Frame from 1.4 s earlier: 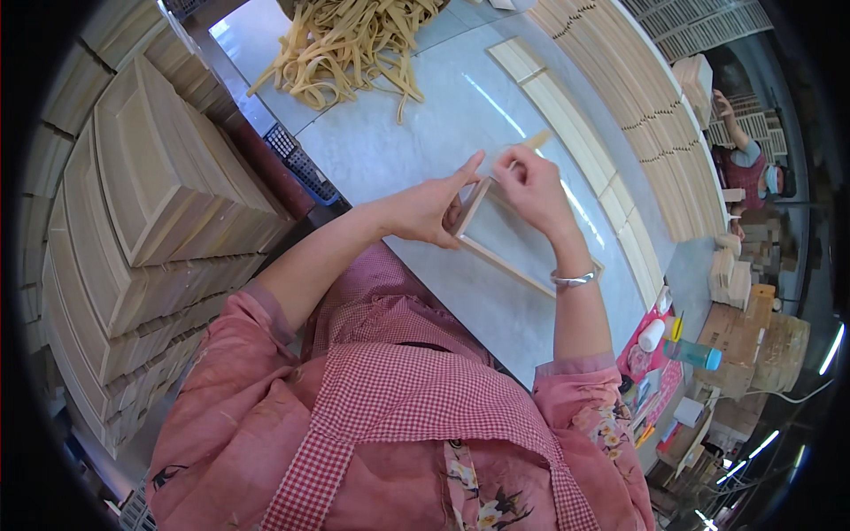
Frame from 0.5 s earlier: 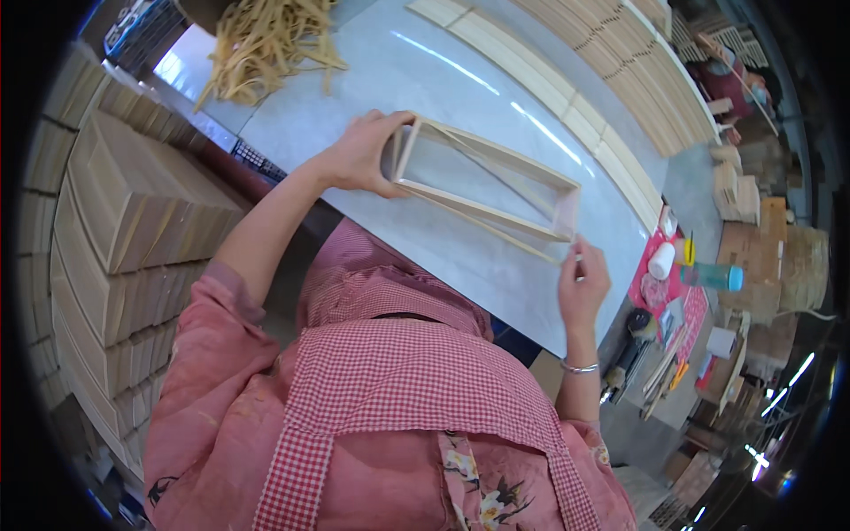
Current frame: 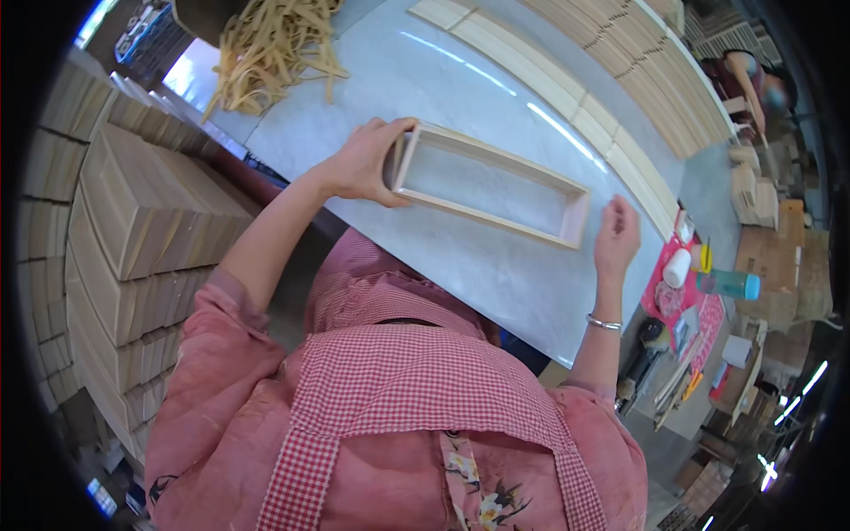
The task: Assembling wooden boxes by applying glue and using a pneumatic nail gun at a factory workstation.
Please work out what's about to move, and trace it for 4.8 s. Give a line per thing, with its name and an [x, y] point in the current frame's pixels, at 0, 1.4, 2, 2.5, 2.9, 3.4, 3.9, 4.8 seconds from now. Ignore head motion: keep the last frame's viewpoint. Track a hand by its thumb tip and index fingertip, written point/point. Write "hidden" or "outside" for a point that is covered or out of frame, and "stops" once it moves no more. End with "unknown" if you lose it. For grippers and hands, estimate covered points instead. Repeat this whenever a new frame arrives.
rectangular wooden box frame: [489, 185] [516, 199] stops
white glue bottle with red nozzle: [677, 268] [677, 268] [685, 267] [585, 247] [514, 218] [517, 191] [541, 178] [629, 266]
left hand: [398, 199]/[414, 125] [368, 185]/[373, 176] [470, 231]/[489, 208] [499, 265]/[521, 241] [494, 278]/[504, 247] [494, 277]/[500, 249] [492, 275]/[497, 249] [486, 271]/[489, 251]
right hand: [589, 214]/[597, 193] [638, 224]/[663, 217] [676, 263]/[684, 275] [594, 260]/[615, 246] [513, 228]/[548, 202] [512, 202]/[550, 180] [534, 182]/[573, 171] [629, 268]/[652, 270]

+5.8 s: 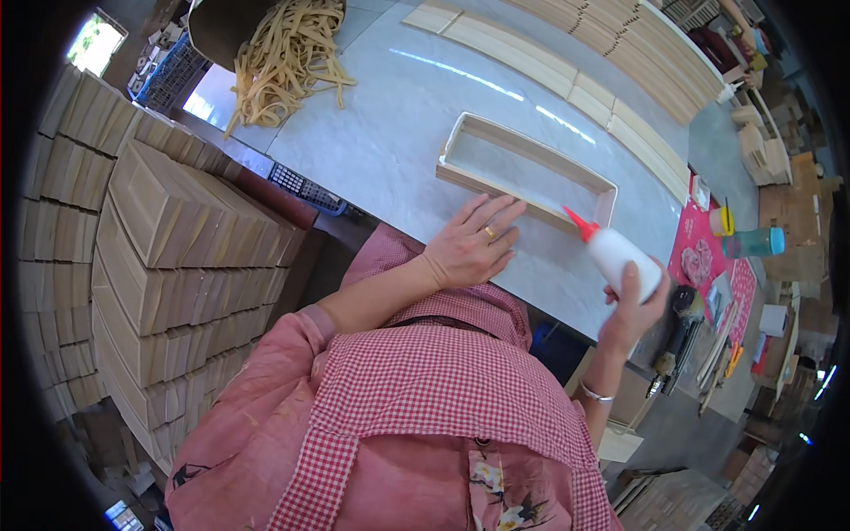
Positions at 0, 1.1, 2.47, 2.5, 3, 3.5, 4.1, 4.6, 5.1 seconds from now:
rectangular wooden box frame: [527, 173] [527, 173] [527, 173] [527, 173] [554, 175] [601, 146] [505, 176] [489, 183] [500, 194]
white glue bottle with red nozzle: [620, 262] [589, 234] [696, 225] [700, 225] stops
flat wooden base panel: hidden hidden hidden hidden hidden hidden hidden [608, 441] [672, 442]
left hand: [509, 251]/[511, 230] [508, 249]/[508, 235] [398, 219]/[396, 168] [400, 214]/[398, 155] [462, 154]/[466, 127] [492, 81]/[496, 178] [409, 186]/[424, 118] [401, 191]/[414, 129] [410, 202]/[419, 144]
right hand: [627, 266]/[644, 259] [590, 235]/[617, 223] [691, 232]/[699, 246] [692, 232]/[699, 244] [639, 231]/[627, 220] [730, 157]/[702, 153] [627, 259]/[631, 245] [606, 430]/[596, 444] [662, 430]/[662, 443]

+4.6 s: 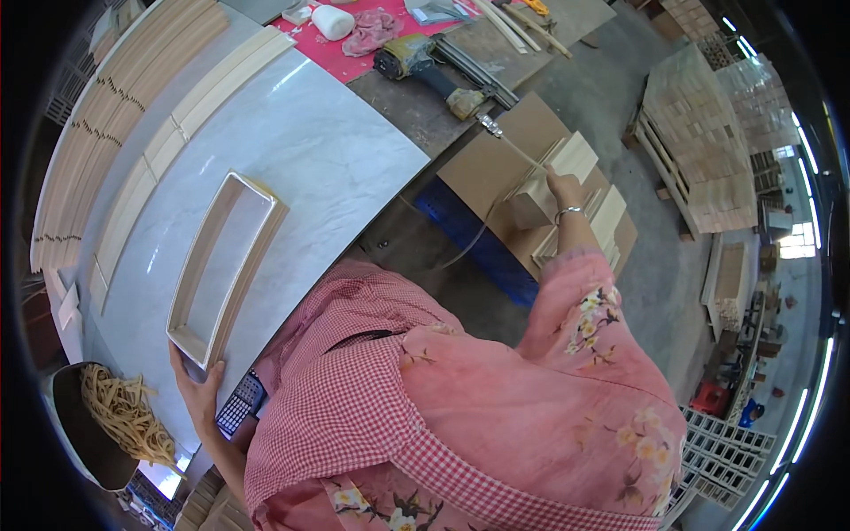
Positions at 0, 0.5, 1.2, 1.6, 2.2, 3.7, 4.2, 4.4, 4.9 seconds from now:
rectangular wooden box frame: [226, 269] [232, 267] [227, 313] [230, 308] [232, 311] hidden hidden hidden hidden
flat wooden base panel: [563, 170] [588, 104] [203, 288] [206, 285] [207, 291] [212, 263] [213, 264] [215, 262] [210, 272]
left hand: [218, 364]/[174, 336] [225, 362]/[183, 338] [225, 358]/[207, 353] [217, 359]/[207, 357] [216, 362]/[209, 362] [264, 253]/[233, 242] [271, 241]/[242, 229] [271, 240]/[242, 228] [245, 215]/[219, 212]
right hand: [547, 170]/[562, 184] [566, 113]/[586, 114] [256, 239]/[187, 236] [262, 228]/[193, 232] [252, 239]/[196, 240] [246, 184]/[242, 175] [246, 186]/[247, 184] [267, 175]/[259, 159] [449, 79]/[455, 53]

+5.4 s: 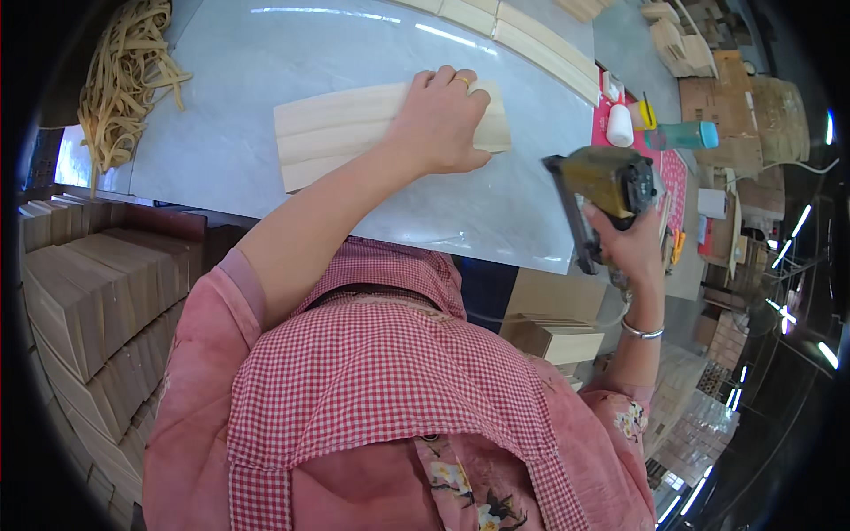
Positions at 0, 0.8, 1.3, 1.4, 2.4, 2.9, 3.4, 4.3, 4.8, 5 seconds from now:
flat wooden base panel: [392, 133] [395, 139] [397, 144] [398, 144] [399, 151] [399, 136] [426, 112] [440, 106] [452, 107] [454, 108]
yellow pneumatic nail gun: [604, 192] [583, 153] [576, 143] [577, 143] [566, 89] [580, 94] [550, 142] [499, 159] [445, 173] [443, 174]
left hand: [481, 143]/[467, 114] [483, 145]/[476, 108] [483, 146]/[478, 110] [484, 146]/[479, 110] [486, 149]/[481, 102] [347, 179]/[345, 120] [372, 144]/[370, 98] [353, 162]/[344, 113] [362, 161]/[350, 109] [363, 162]/[349, 109]
right hand: [592, 210]/[602, 199] [567, 178]/[576, 179] [558, 167]/[567, 174] [556, 167]/[564, 176] [554, 112]/[570, 122] [567, 125]/[578, 127] [543, 174]/[562, 165] [494, 192]/[515, 186] [440, 219]/[462, 204] [436, 222]/[457, 208]

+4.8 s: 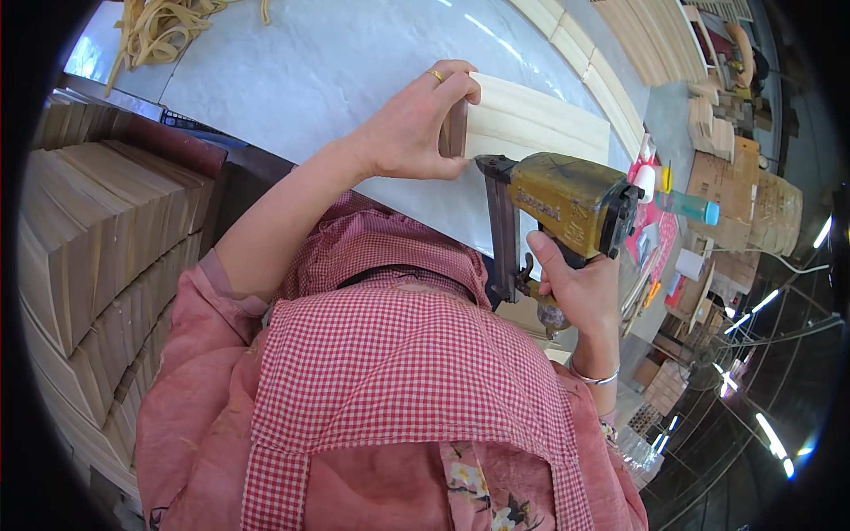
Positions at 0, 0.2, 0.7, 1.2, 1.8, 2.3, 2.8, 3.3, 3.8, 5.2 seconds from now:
rectangular wooden box frame: [456, 130] [456, 131] [459, 131] [455, 117] [457, 115] [457, 115] [457, 115] [446, 114] [446, 111] [297, 49]
flat wooden base panel: [535, 130] [536, 132] [539, 132] [539, 125] [522, 135] [522, 135] [522, 135] [535, 136] [537, 140] [301, 36]
yellow pneumatic nail gun: [564, 210] [563, 208] [562, 207] [556, 171] [543, 129] [566, 81] [613, 76] [645, 122] [643, 116] hidden
left hand: [452, 154]/[468, 104] [454, 156]/[468, 104] [458, 154]/[465, 104] [438, 146]/[462, 73] [369, 136]/[378, 63] [369, 138]/[372, 70] [396, 133]/[393, 82] [515, 164]/[527, 124] [515, 165]/[530, 122] [235, 141]/[240, 77]
right hand: [533, 240]/[545, 229] [530, 242]/[542, 232] [530, 243]/[547, 230] [538, 212]/[551, 212] [539, 183]/[553, 185] [559, 140]/[578, 139] [598, 127]/[609, 128] [620, 158]/[627, 161] [613, 154]/[621, 162] [631, 231]/[635, 232]

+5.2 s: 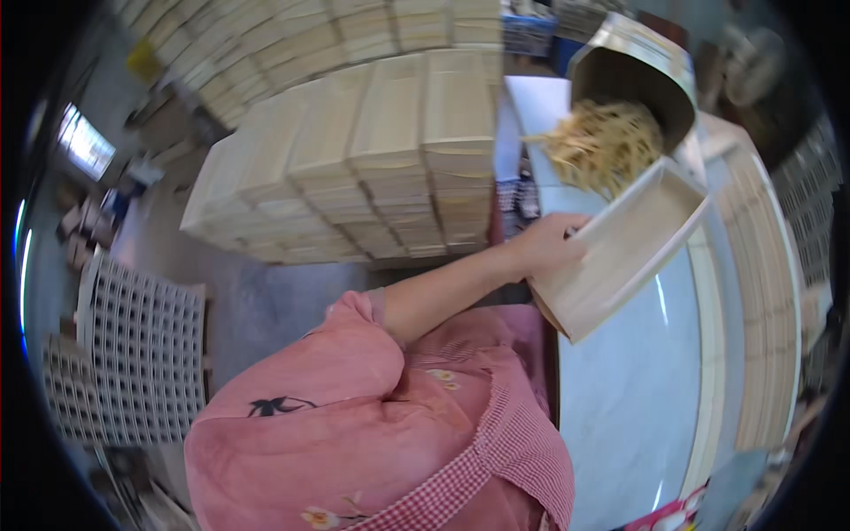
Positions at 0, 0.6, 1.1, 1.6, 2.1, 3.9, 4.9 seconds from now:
rectangular wooden box frame: [622, 248] [167, 157] [219, 163] hidden hidden hidden hidden
flat wooden base panel: [624, 246] [167, 156] [220, 162] hidden hidden hidden hidden
crumpled pink rag: hidden hidden hidden outside outside [590, 493] outside
left hand: [569, 248]/[592, 232] [148, 181]/[146, 174] [203, 183]/[208, 176] unknown
right hand: outside [682, 438]/[695, 437] [688, 415]/[696, 416] [647, 436]/[664, 435] outside [567, 497]/[591, 487] [657, 471]/[674, 467]

